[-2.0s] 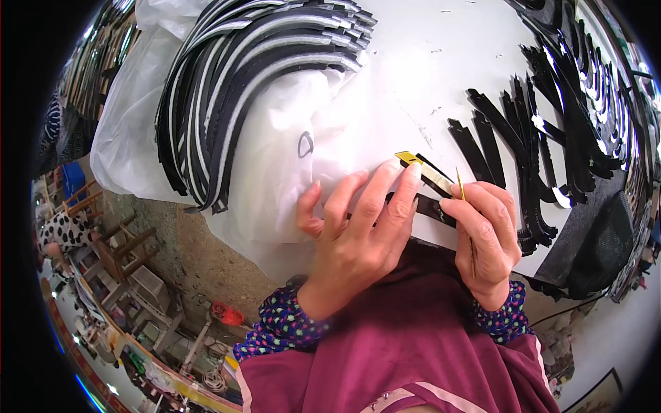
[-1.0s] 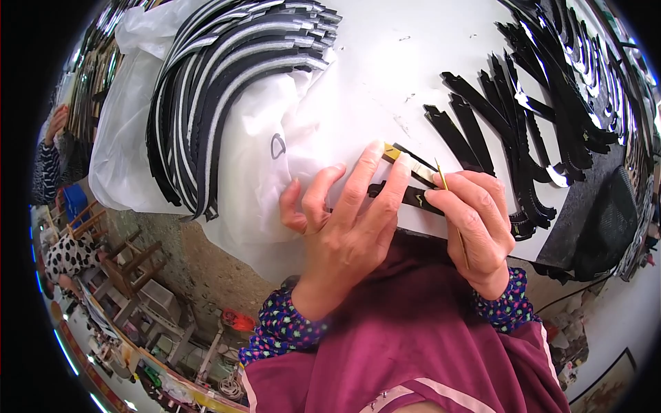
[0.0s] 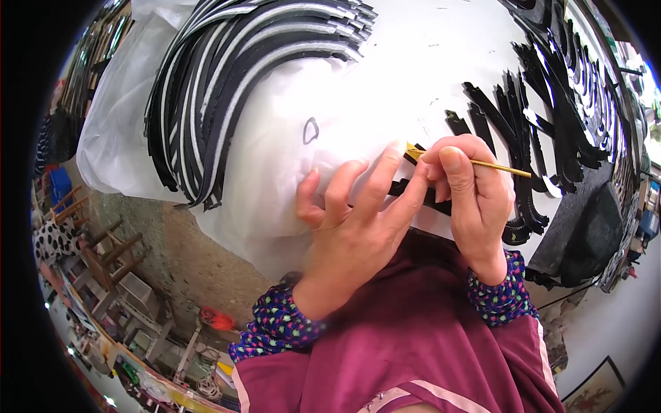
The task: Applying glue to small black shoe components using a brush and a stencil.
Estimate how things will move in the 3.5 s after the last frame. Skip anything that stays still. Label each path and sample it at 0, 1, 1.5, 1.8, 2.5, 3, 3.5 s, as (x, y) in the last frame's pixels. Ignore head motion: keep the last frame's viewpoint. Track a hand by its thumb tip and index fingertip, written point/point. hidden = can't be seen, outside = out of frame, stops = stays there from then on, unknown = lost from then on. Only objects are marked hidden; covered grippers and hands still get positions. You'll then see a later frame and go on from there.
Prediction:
yellow and white stencil strip: (419, 156) (426, 163) (417, 161) (427, 146) (442, 170) (409, 187) (405, 185)
thin gold brush: (475, 162) (478, 207) (446, 190) (461, 177) (479, 205) (450, 213) (444, 221)
black shoe strip: (434, 200) (434, 200) (422, 199) (432, 200) (438, 204) (422, 221) (412, 185)
left hand: (393, 198)/(415, 176) (394, 193)/(407, 165) (392, 194)/(391, 182) (386, 194)/(397, 179) (393, 190)/(400, 181) (385, 221)/(394, 197) (386, 224)/(397, 201)
right hand: (440, 149)/(427, 151) (443, 166)/(442, 156) (433, 172)/(435, 159) (446, 158)/(452, 145) (459, 183)/(465, 176) (430, 197)/(431, 190) (431, 206)/(426, 193)

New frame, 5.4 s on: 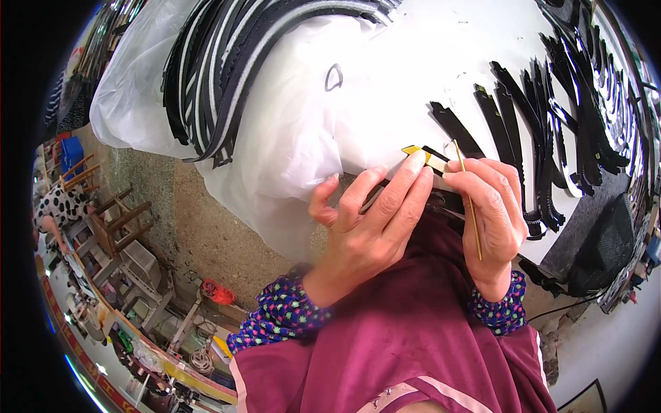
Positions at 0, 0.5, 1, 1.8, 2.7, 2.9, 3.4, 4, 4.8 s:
yellow and white stencil strip: (432, 160) (430, 162) (432, 158) (431, 153) (429, 155) (436, 144) (444, 175) (435, 178) (435, 179)
thin gold brush: (469, 200) (468, 202) (472, 202) (482, 172) (467, 189) (468, 187) (481, 222) (466, 214) (467, 213)
black shoe strip: hidden hidden hidden hidden (443, 198) (443, 198) (436, 188) stops
left hand: (405, 200)/(418, 177) (404, 201)/(419, 176) (404, 196)/(427, 171) (407, 197)/(432, 172) (406, 192)/(427, 166) (412, 178)/(427, 152) (388, 208)/(414, 186) (406, 212)/(418, 191) (407, 212)/(419, 192)
right hand: (453, 189)/(455, 167) (453, 186)/(455, 170) (459, 185)/(460, 171) (452, 158)/(438, 152) (453, 173)/(452, 158) (458, 171)/(454, 155) (459, 190)/(470, 181) (454, 198)/(455, 182) (454, 200)/(456, 183)

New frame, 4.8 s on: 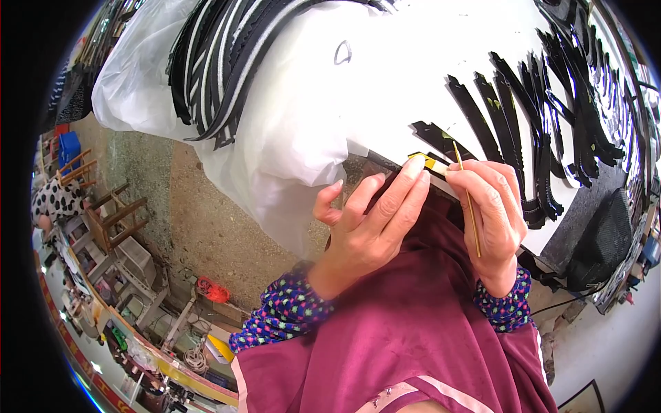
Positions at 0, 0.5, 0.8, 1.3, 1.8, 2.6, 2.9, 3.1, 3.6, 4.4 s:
yellow and white stencil strip: (436, 165) (435, 165) (434, 165) (431, 165) (427, 161) (434, 160) (435, 161) (437, 161) (438, 161) (423, 158)
thin gold brush: (468, 198) (467, 198) (466, 197) (466, 201) (466, 203) (480, 178) (492, 180) (481, 179) (483, 181) (452, 193)
left hand: (407, 200)/(420, 178) (406, 200)/(419, 178) (406, 200)/(419, 178) (399, 199)/(418, 179) (397, 194)/(427, 173) (408, 195)/(434, 178) (409, 195)/(435, 177) (409, 195)/(434, 179) (411, 197)/(433, 180) (378, 195)/(405, 166)
right hand: (455, 186)/(457, 167) (454, 185)/(456, 166) (453, 184)/(455, 165) (453, 189)/(454, 170) (453, 192)/(452, 173) (444, 166)/(442, 160) (457, 165)/(452, 160) (446, 167)/(442, 160) (446, 166)/(444, 162) (445, 181)/(449, 160)

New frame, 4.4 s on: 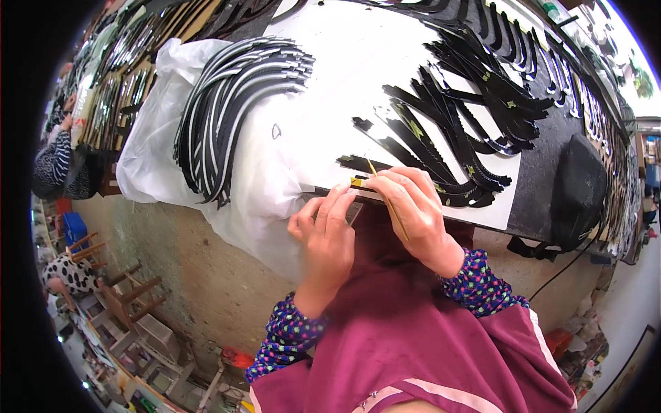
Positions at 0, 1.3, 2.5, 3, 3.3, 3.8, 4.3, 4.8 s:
yellow and white stencil strip: (362, 183) (541, 175) stops
thin gold brush: (389, 200) (487, 162) (453, 173) (373, 146) (315, 131) (222, 115) (232, 111) (231, 105)
black shoe strip: (366, 187) (440, 120) hidden hidden hidden hidden hidden hidden
bunch of glossy black shoe strips: (439, 142) (452, 157) (431, 167) (493, 105) (492, 80) stops
left hand: (342, 222)/(351, 193) (403, 192)/(422, 176) (402, 159)/(429, 152) (487, 114)/(510, 96) (425, 49)/(432, 20) (211, 88)/(205, 86) (219, 97)/(211, 88) (197, 92)/(198, 62)
right hand: (384, 194)/(375, 176) (474, 147)/(480, 137) (435, 211)/(454, 182) (507, 131)/(517, 106) (540, 119)/(538, 104) (227, 154)/(216, 126) (228, 151)/(221, 125) (222, 142)/(221, 121)

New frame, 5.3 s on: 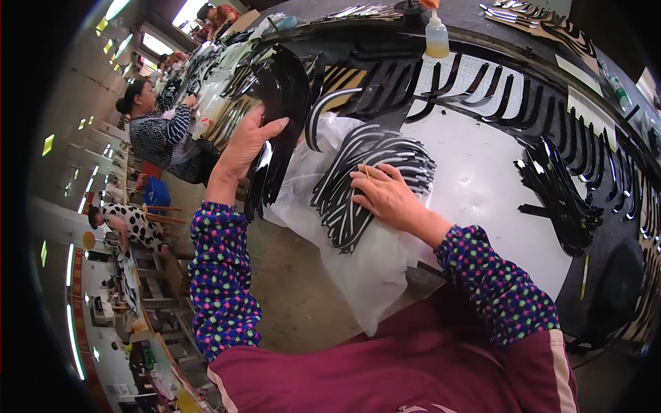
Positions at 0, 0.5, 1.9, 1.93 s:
thin gold brush: (368, 173) (490, 232) (541, 195) (541, 192)
bundle of curved black shoe strips: (279, 119) (413, 192) (515, 246) (516, 244)
curved strip with grey stripe: (320, 106) (443, 224) (512, 284) (512, 284)
left hand: (284, 115)/(287, 104) (423, 199)/(436, 185) (507, 271)/(515, 243) (507, 279)/(515, 248)
right hand: (353, 200)/(355, 186) (475, 219)/(466, 208) (539, 203)/(534, 198) (539, 204)/(534, 198)

